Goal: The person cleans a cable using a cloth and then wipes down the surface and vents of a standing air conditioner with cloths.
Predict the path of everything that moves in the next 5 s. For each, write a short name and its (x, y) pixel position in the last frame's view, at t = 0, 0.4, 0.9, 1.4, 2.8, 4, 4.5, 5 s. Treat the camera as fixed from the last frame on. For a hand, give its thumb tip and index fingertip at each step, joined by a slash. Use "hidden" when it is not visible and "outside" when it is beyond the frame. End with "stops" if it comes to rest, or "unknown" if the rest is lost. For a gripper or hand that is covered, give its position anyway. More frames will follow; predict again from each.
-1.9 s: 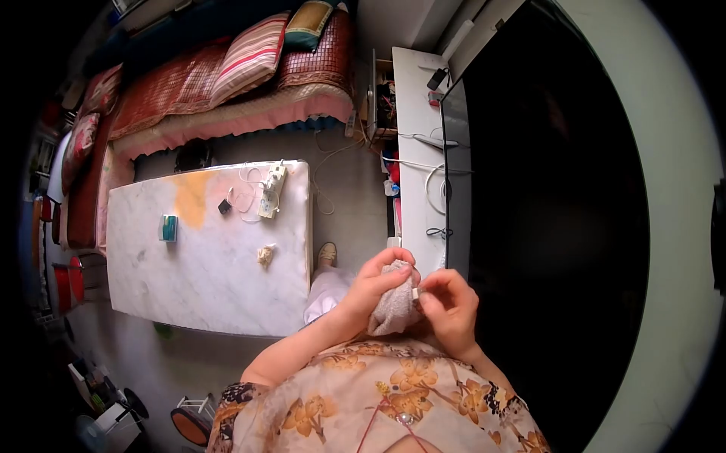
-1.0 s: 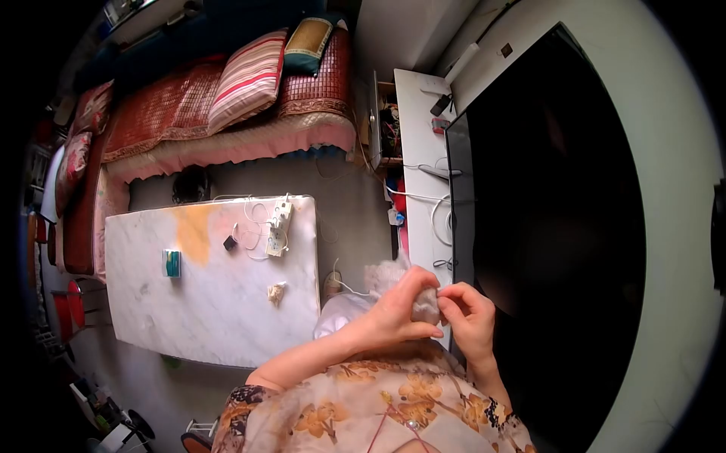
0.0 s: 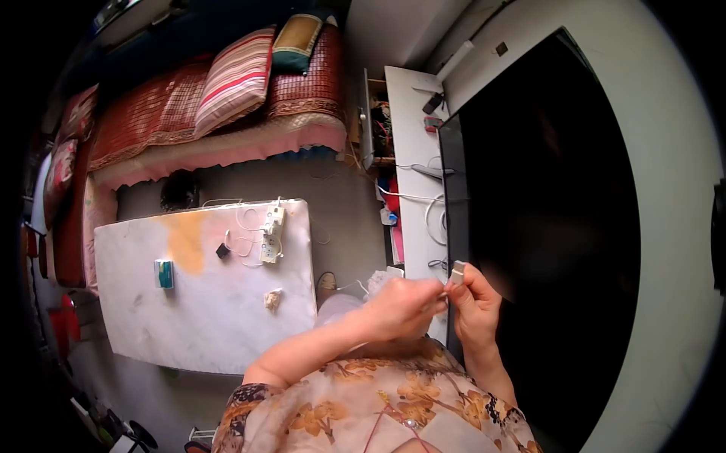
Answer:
light grey cloth: (383, 281) (364, 276) (318, 286) (307, 286) (387, 301) (440, 352) (378, 313) (305, 310)
white USB cable: (444, 294) (436, 286) (466, 298) (462, 287) (478, 340) (464, 302) (476, 337) (514, 337)
left hand: (443, 305)/(438, 296) (407, 292)/(403, 286) (349, 286)/(344, 278) (316, 274)/(307, 264) (392, 309)/(394, 289) (452, 326)/(463, 296) (438, 332)/(442, 319) (340, 307)/(338, 300)
right hand: (448, 287)/(446, 287) (601, 274)/(586, 281) (677, 297)/(668, 306) (688, 287)/(684, 295) (655, 280)/(637, 293) (469, 300)/(459, 313) (624, 325)/(602, 326) unknown

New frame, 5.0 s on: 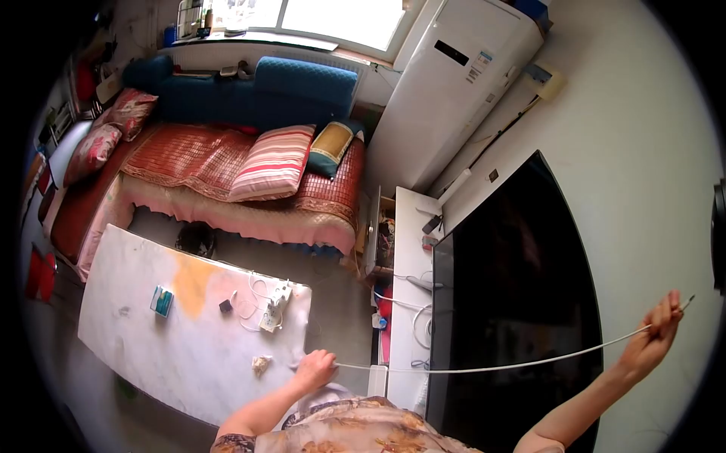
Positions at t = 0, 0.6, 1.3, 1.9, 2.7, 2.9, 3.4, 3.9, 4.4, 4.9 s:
light grey cloth: (302, 365) (299, 379) (255, 398) (290, 383) (314, 344) (332, 319) (347, 271) (350, 225) (379, 224) (364, 234)
white USB cable: (482, 369) (450, 370) (413, 338) (451, 296) (428, 160) (443, 144) (401, 206) (400, 190) (404, 210) (401, 212)
crumpled yellowish wipe: (262, 364) (262, 364) (262, 364) (277, 358) (307, 322) (326, 296) (343, 253) (357, 217) hidden hidden
left hand: (334, 368)/(333, 362) (298, 382)/(294, 371) (270, 385)/(267, 372) (289, 369)/(277, 361) (310, 327)/(307, 331) (330, 302)/(326, 307) (345, 258)/(341, 263) (353, 216)/(349, 218) (394, 226)/(393, 218) (384, 239)/(384, 239)
right hand: (677, 313)/(673, 315) (681, 268)/(686, 259) (532, 262)/(526, 269) (599, 217)/(601, 209) (514, 93)/(511, 88) (510, 94)/(506, 88) (439, 196)/(437, 196) (442, 178)/(443, 181) (450, 192)/(448, 194) (457, 182)/(453, 184)

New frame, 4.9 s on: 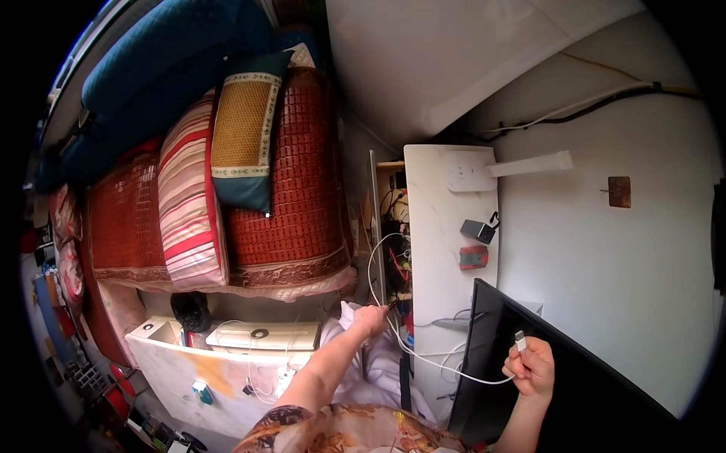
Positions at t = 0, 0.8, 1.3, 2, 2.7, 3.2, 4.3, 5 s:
light grey cloth: (353, 316) (368, 299) (333, 287) (321, 272) (320, 270) (322, 271) (331, 276) (368, 364)
white USB cable: (398, 335) (412, 332) (373, 292) (401, 248) (389, 266) hidden hidden hidden
crumpled yellowish wipe: hidden hidden (339, 268) (327, 249) (326, 249) (327, 249) (327, 247) (349, 340)
left hand: (385, 322)/(387, 308) (400, 315)/(400, 312) (332, 275)/(331, 257) (314, 253)/(317, 251) (313, 253)/(317, 251) (313, 252)/(316, 251) (318, 258)/(325, 248) (353, 349)/(360, 327)
right hand: (525, 349)/(513, 356) (389, 286)/(387, 290) (411, 264)/(410, 264) (394, 257)/(394, 256) (398, 225)/(408, 212) (378, 253)/(377, 227) (373, 300)/(374, 280) (368, 344)/(360, 325)

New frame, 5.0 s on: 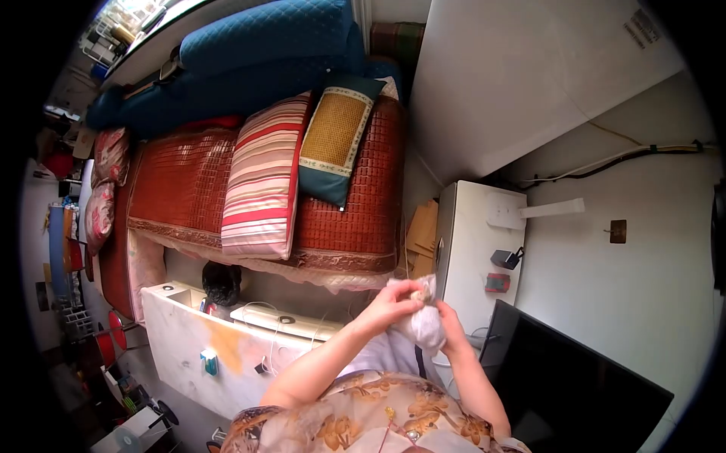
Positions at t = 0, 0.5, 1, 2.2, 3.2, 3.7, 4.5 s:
light grey cloth: (423, 324) (466, 341) (527, 354) (538, 309) (621, 205) (643, 82) (623, 62)
crumpled yellowish wipe: (422, 293) (406, 305) (384, 262) (575, 261) (630, 204) (648, 181) (588, 129)
left hand: (420, 304)/(425, 291) (410, 307)/(407, 299) (381, 257)/(382, 254) (573, 261)/(575, 251) (620, 224)/(631, 183) (634, 83)/(651, 64) (615, 58)/(633, 39)
right hand: (425, 310)/(419, 296) (478, 340)/(469, 326) (539, 353)/(535, 336) (558, 306)/(569, 286) (631, 207)/(628, 200) (647, 184)/(652, 185) (589, 136)/(592, 132)

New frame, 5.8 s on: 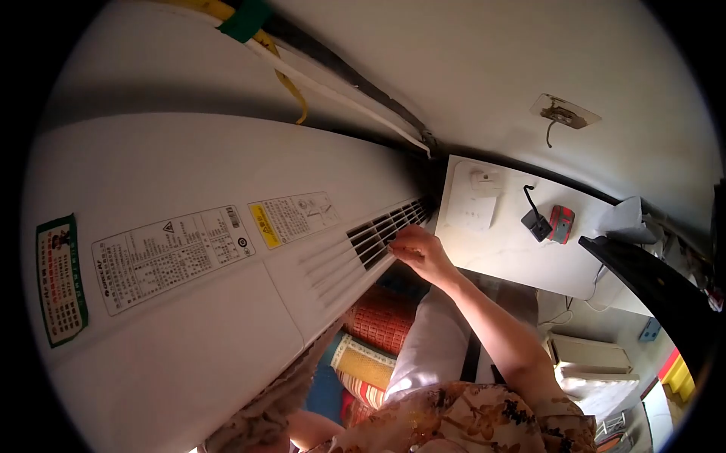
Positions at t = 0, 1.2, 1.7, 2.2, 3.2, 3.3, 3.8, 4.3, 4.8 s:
light grey cloth: (267, 417) (255, 415) (256, 415) (256, 414) (259, 411) (257, 408) (259, 418) (282, 389) (336, 359)
crumpled yellowish wipe: (391, 245) (410, 235) (403, 246) (383, 260) (390, 248) (391, 246) (367, 256) (386, 239) (396, 230)
left hand: (236, 426)/(207, 430) (241, 425)/(207, 436) (244, 429)/(212, 445) (249, 422)/(215, 439) (235, 416)/(210, 420) (235, 409)/(212, 416) (259, 426)/(229, 430) (296, 392)/(271, 412) (356, 365)/(354, 375)
right hand: (395, 249)/(393, 246) (412, 238)/(407, 228) (413, 249)/(403, 240) (385, 254)/(381, 250) (390, 247)/(392, 243) (394, 245)/(392, 242) (371, 257)/(370, 250) (387, 241)/(384, 237) (407, 221)/(402, 218)

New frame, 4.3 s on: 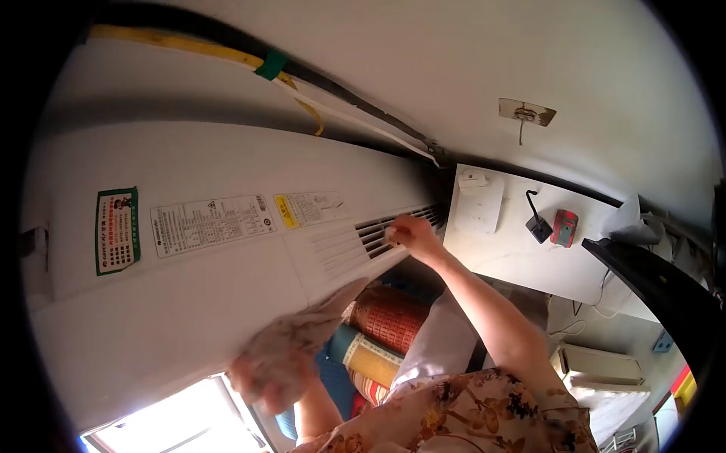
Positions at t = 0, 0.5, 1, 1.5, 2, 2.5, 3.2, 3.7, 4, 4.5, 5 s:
light grey cloth: (286, 345) (333, 320) (337, 314) (343, 312) (349, 310) (361, 306) (341, 351) (330, 356) (328, 366) (310, 362) (274, 347)
crumpled yellowish wipe: (391, 234) (401, 227) (384, 233) (434, 220) (430, 216) (408, 223) (398, 238) (409, 262) (321, 344) (298, 351) (260, 323)
left hand: (297, 350)/(273, 364) (350, 328)/(347, 335) (349, 323)/(348, 332) (352, 321)/(348, 334) (357, 305)/(358, 319) (361, 305)/(362, 321) (342, 350)/(330, 351) (322, 354)/(308, 345) (314, 363)/(311, 345) (300, 356)/(299, 347) (265, 324)/(260, 324)
right hand: (392, 237)/(389, 233) (410, 219)/(406, 217) (390, 232)/(387, 227) (440, 216)/(440, 214) (435, 218)/(431, 213) (413, 223)/(410, 218) (399, 243)/(397, 239) (415, 263)/(412, 262) (324, 343)/(319, 342) (307, 370)/(299, 342) (269, 356)/(246, 356)

